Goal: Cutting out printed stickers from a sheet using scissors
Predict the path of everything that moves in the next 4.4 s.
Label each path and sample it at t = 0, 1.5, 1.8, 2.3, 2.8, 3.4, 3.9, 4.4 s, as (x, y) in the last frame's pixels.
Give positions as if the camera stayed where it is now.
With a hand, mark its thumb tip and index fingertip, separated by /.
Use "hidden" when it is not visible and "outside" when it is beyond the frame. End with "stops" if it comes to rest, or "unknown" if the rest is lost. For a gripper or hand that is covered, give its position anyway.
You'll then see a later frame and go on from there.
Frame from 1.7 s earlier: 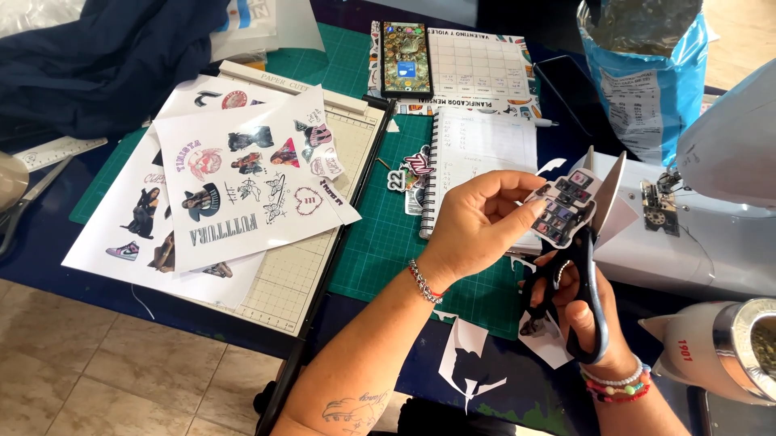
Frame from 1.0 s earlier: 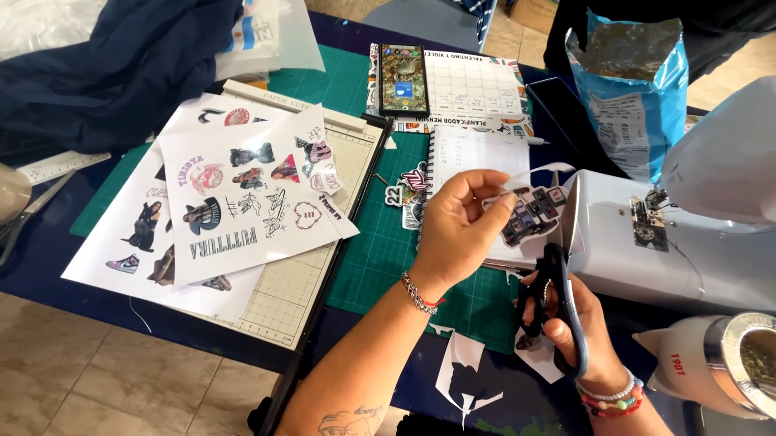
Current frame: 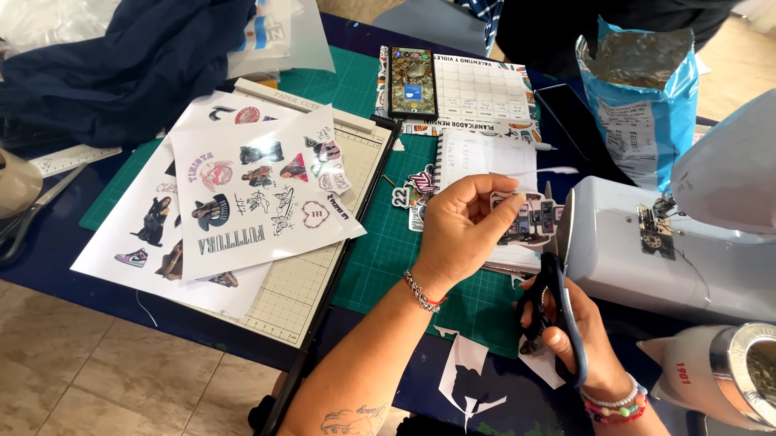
large scissors with dark blue handles: (553, 274) (580, 275) (579, 273) (579, 269) (565, 265) (552, 268) stops
photo collage sticker: (526, 218) (573, 238) (568, 234) (561, 228) (536, 212) (517, 203) (515, 199) (509, 198)
left hand: (518, 200)/(516, 188) (550, 244)/(548, 228) (544, 236)/(544, 221) (536, 224)/(541, 209) (513, 199)/(521, 185) (499, 187)/(497, 174) (496, 183)/(492, 168) (490, 180)/(485, 163)
right hand: (549, 330)/(524, 285) (570, 319)/(544, 279) (569, 317)/(543, 281) (568, 318)/(543, 281) (559, 318)/(536, 285) (545, 319)/(528, 289) (541, 316)/(528, 292) (535, 315)/(526, 293)

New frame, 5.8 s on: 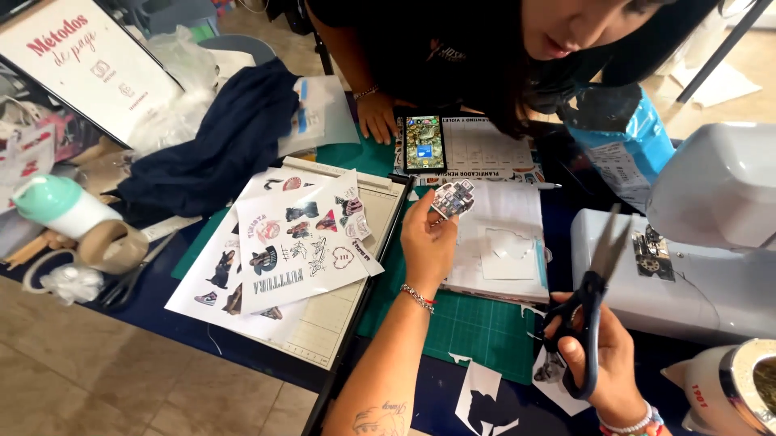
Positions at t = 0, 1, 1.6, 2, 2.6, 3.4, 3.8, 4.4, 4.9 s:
large scissors with dark blue handles: (590, 294) (620, 304) (659, 306) (669, 326) (658, 325) (554, 303) (542, 309) stops
photo collage sticker: (453, 199) (428, 209) stops
dark figure sticker on white paper: (554, 374) (554, 374) (555, 380) (548, 343) (544, 339) (493, 236) (503, 247) stops
left hand: (452, 219)/(432, 194) (442, 234)/(424, 213) (541, 393)/(550, 337) (553, 354)/(550, 324) (550, 362)/(569, 342) (490, 241)/(485, 230) (503, 250)/(494, 245) stops
right hand: (565, 341)/(560, 301) (577, 339)/(587, 300) (606, 332)/(614, 297) (599, 329)/(629, 300) (601, 315)/(649, 294) (538, 347)/(525, 299) (536, 353)/(516, 308) stops

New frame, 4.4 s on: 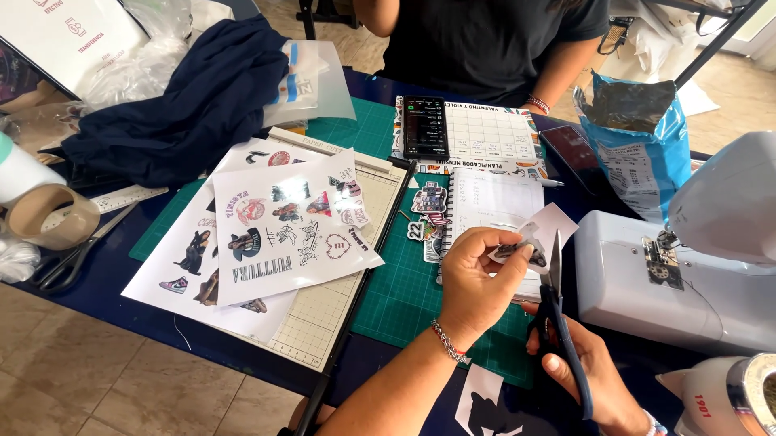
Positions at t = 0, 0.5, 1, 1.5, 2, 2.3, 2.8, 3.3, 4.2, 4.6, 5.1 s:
dark figure sticker on white paper: (527, 247) (528, 247) (526, 248) (534, 255) (537, 255) (538, 255) (532, 253) (526, 254) (541, 264) stops
left hand: (526, 249)/(519, 242) (527, 251)/(520, 242) (526, 251)/(521, 240) (533, 258)/(529, 244) (535, 259)/(527, 246) (538, 261)/(527, 251) (527, 254)/(522, 242) (520, 248)/(516, 238) (537, 259)/(535, 248) (543, 266)/(540, 249) (547, 271)/(542, 252)
right hand: (549, 358)/(524, 306) (549, 354)/(524, 310) (545, 357)/(523, 318) (553, 357)/(523, 317) (555, 358)/(526, 319) (557, 356)/(526, 318) (551, 356)/(525, 323) (545, 356)/(523, 327) (552, 356)/(525, 318) stops

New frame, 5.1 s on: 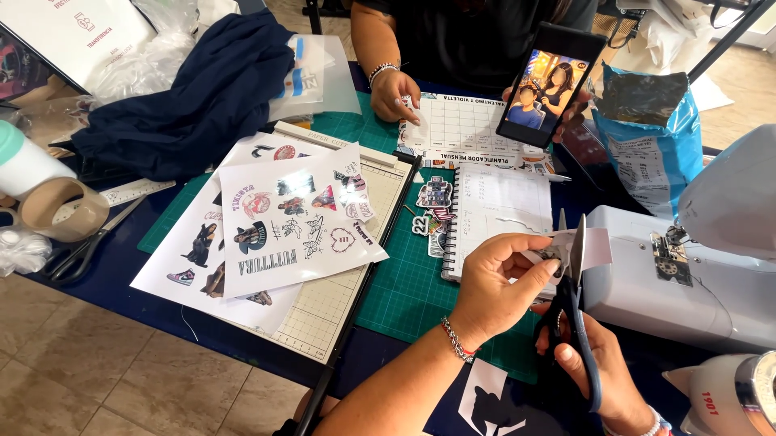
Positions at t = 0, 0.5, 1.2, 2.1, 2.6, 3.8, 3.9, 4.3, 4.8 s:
large scissors with dark blue handles: (569, 297) (568, 300) (567, 300) (570, 300) (574, 301) (566, 301) (567, 300) (576, 300) (585, 305)
dark figure sticker on white paper: (553, 258) (553, 259) (556, 257) (559, 261) (561, 264) (550, 258) (550, 258) (561, 263) (571, 265)
left hand: (554, 265)/(549, 246) (555, 266)/(549, 245) (554, 265)/(551, 253) (560, 270)/(555, 258) (564, 275)/(559, 262) (543, 255)/(546, 245) (545, 256)/(546, 244) (551, 263)/(550, 251) (554, 266)/(558, 249)
right hand: (559, 345)/(534, 310) (559, 349)/(533, 306) (560, 352)/(534, 312) (567, 355)/(539, 323) (565, 350)/(543, 321) (563, 354)/(531, 312) (564, 353)/(531, 311) (573, 351)/(541, 308) (578, 353)/(543, 306)

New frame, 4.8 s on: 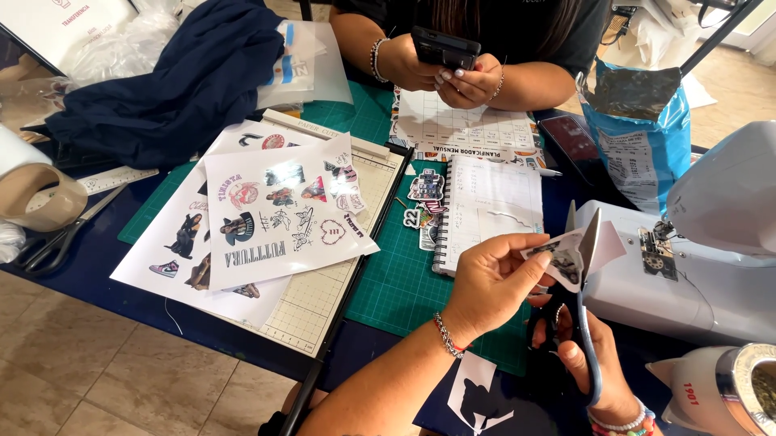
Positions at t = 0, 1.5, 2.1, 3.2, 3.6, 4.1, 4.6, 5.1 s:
large scissors with dark blue handles: (576, 299) (572, 296) (567, 292) (560, 290) (551, 296) stops
dark figure sticker on white paper: (564, 259) (569, 256) (551, 254) (511, 222) (506, 225) (513, 226) stops
left hand: (547, 260)/(551, 243) (549, 260)/(551, 247) (529, 243)/(534, 235) (515, 230)/(521, 224) (510, 233)/(514, 225) (519, 236)/(507, 221) (523, 238)/(514, 226) (521, 238)/(512, 226)
right hand: (568, 346)/(534, 300) (560, 342)/(536, 305) (557, 344)/(532, 309) (554, 346)/(527, 309) (553, 351)/(522, 299) (551, 351)/(517, 303) (550, 350)/(519, 304) (548, 346)/(519, 313)

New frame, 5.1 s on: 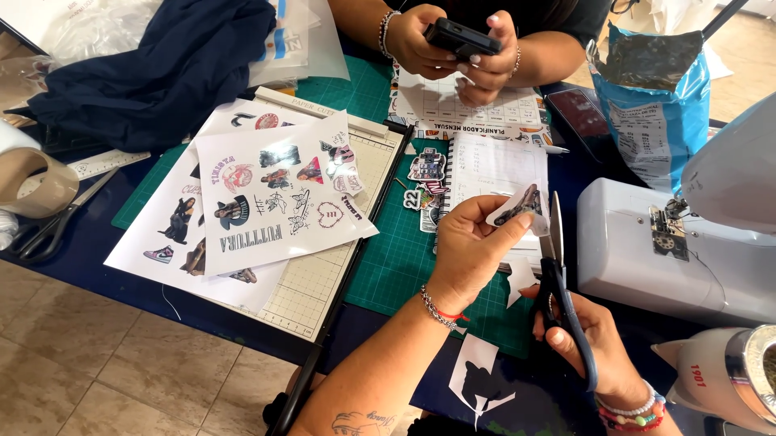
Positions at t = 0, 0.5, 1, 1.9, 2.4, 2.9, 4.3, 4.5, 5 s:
dark figure sticker on white paper: (520, 210) (523, 210) (536, 217) (544, 223) (543, 222) (543, 220) (531, 222) (537, 226) (541, 231)
left hand: (526, 219)/(517, 206) (528, 219)/(521, 207) (538, 228)/(528, 210) (543, 232)/(535, 217) (542, 234)/(535, 218) (543, 233)/(533, 221) (533, 226)/(531, 222) (539, 231)/(534, 228) (544, 235)/(540, 230)
right hand: (553, 331)/(523, 296) (553, 334)/(523, 296) (556, 333)/(525, 293) (559, 335)/(525, 289) (556, 328)/(528, 291) (554, 326)/(532, 296) (553, 336)/(524, 281) stops

